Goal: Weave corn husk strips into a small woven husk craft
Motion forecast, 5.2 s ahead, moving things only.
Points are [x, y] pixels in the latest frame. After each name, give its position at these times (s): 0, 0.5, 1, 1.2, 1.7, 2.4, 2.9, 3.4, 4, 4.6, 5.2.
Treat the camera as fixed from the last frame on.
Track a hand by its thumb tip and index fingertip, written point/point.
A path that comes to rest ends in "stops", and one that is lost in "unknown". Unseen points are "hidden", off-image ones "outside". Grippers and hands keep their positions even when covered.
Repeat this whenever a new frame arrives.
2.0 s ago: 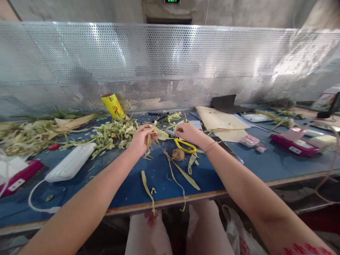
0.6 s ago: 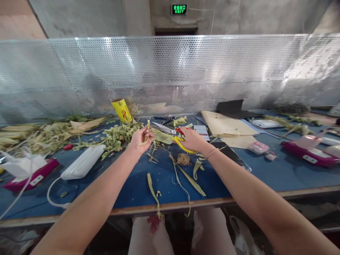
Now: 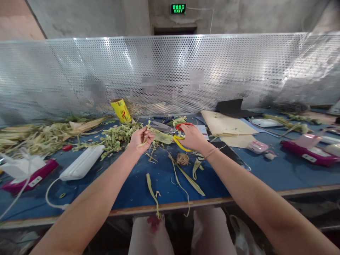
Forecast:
right hand: [174, 137]/[180, 131] [178, 136]/[181, 128] [178, 136]/[180, 127] [178, 136]/[180, 126] [178, 135]/[181, 126] [179, 136]/[183, 133] [174, 138]/[182, 134] [178, 135]/[183, 131] [180, 135]/[181, 128] [182, 134]/[182, 129] [181, 136]/[186, 136]

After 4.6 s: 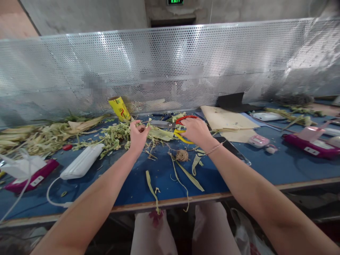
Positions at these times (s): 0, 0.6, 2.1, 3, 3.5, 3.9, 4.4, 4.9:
red and yellow handled scissors: [175, 127] [175, 129] [175, 132] [175, 134] [175, 132] [178, 130] stops
small woven corn husk piece: [144, 125] [145, 127] [149, 129] [151, 131] stops
left hand: [150, 127]/[141, 122] [151, 127]/[142, 123] [150, 127]/[147, 125] [152, 127]/[150, 126] stops
right hand: [180, 131]/[181, 126] [180, 133]/[185, 132] [172, 138]/[181, 135] [172, 138]/[181, 140] [172, 136]/[183, 139] [173, 134]/[186, 136] [173, 133]/[183, 133] [172, 133]/[182, 133]

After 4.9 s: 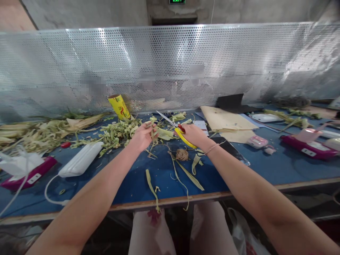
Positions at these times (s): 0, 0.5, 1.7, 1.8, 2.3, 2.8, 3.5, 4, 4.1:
red and yellow handled scissors: [177, 128] [177, 128] [171, 136] [171, 136] [171, 135] [171, 135] [171, 135] [170, 135] [170, 137]
left hand: [154, 129]/[151, 123] [150, 123]/[150, 124] [157, 127]/[157, 125] [157, 126]/[157, 125] [158, 127]/[159, 125] [158, 127]/[159, 125] [158, 127]/[159, 125] [158, 126]/[156, 128] [157, 125]/[155, 126]
right hand: [173, 132]/[182, 133] [172, 133]/[180, 131] [168, 142]/[176, 140] [167, 142]/[176, 141] [166, 142]/[174, 144] [167, 140]/[174, 146] [166, 140]/[177, 145] [166, 142]/[180, 145] [166, 144]/[180, 146]

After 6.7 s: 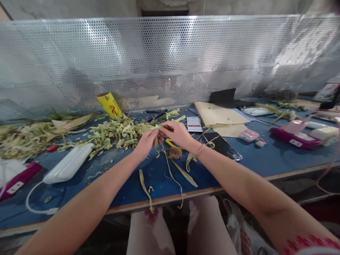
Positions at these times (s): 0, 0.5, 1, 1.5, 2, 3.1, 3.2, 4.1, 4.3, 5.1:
left hand: [159, 129]/[162, 136] [158, 130]/[157, 128] [159, 132]/[157, 129] [159, 131]/[157, 129] [157, 132]/[157, 130] [161, 133]/[162, 135] [161, 133]/[162, 135] [164, 136]/[158, 137] [163, 137]/[158, 138] [162, 130]/[158, 134]
right hand: [161, 129]/[159, 129] [159, 129]/[158, 131] [160, 132]/[159, 133] [162, 129]/[160, 130] [162, 130]/[161, 130] [166, 128]/[167, 133] [165, 129]/[167, 134] [164, 130]/[160, 127] [163, 131]/[161, 131] [164, 127]/[159, 121]

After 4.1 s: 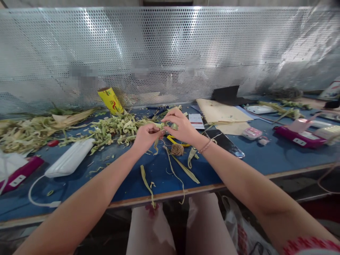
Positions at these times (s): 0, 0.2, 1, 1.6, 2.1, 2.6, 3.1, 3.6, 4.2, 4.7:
red and yellow handled scissors: [172, 139] [172, 139] [172, 139] [172, 139] [172, 139] [170, 135] [168, 133] [169, 121] stops
small woven corn husk piece: [163, 127] [163, 128] [161, 126] [160, 126] [162, 129] [151, 127] [144, 126] [142, 125] [144, 127] [146, 130]
left hand: [166, 133]/[160, 133] [164, 133]/[160, 135] [164, 126]/[160, 130] [163, 128]/[159, 129] [166, 131]/[162, 133] [154, 124]/[153, 127] [144, 121]/[145, 121] [145, 120]/[145, 120] [147, 120]/[148, 126] [149, 123]/[150, 125]
right hand: [166, 126]/[162, 123] [165, 127]/[163, 127] [166, 123]/[161, 117] [163, 127]/[164, 126] [166, 125]/[166, 128] [175, 136]/[176, 134] [177, 137]/[178, 135] [173, 127]/[174, 123] [171, 126]/[174, 118] [167, 129]/[174, 119]

